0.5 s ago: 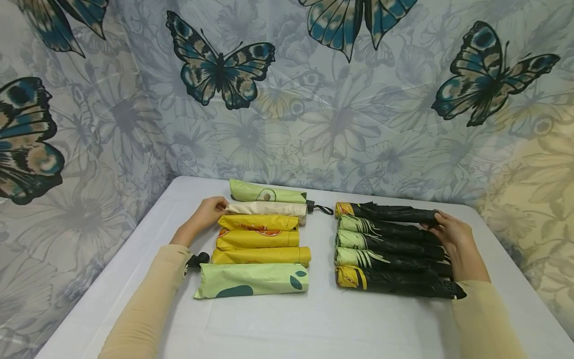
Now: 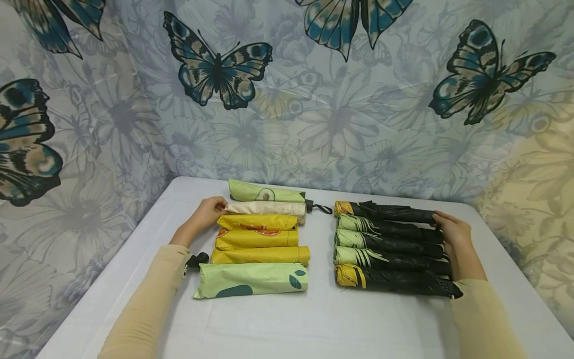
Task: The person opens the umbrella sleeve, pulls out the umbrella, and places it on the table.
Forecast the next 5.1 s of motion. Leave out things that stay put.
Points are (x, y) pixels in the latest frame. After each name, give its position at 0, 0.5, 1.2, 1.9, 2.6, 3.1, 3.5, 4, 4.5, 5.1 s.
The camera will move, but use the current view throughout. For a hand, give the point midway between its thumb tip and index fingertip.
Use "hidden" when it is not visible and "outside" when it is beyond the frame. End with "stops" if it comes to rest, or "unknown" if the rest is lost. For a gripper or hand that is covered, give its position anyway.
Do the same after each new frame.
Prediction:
left hand: (235, 211) (235, 211) (234, 205) (232, 185) (242, 187) (246, 190) (246, 192) (245, 194) stops

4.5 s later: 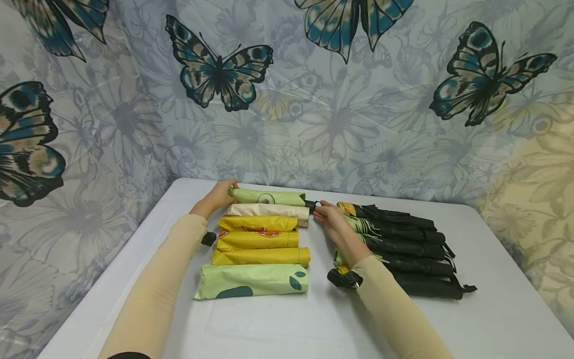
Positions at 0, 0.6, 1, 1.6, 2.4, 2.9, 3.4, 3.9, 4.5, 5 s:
black folded umbrella with yellow tip: (309, 204) (309, 200) (309, 201) (310, 202) (314, 199) (320, 197) (323, 197) (331, 196) (350, 194) (367, 194)
right hand: (328, 204) (326, 202) (322, 200) (319, 200) (336, 196) (351, 191) (358, 189) (373, 186) (403, 187) (422, 192)

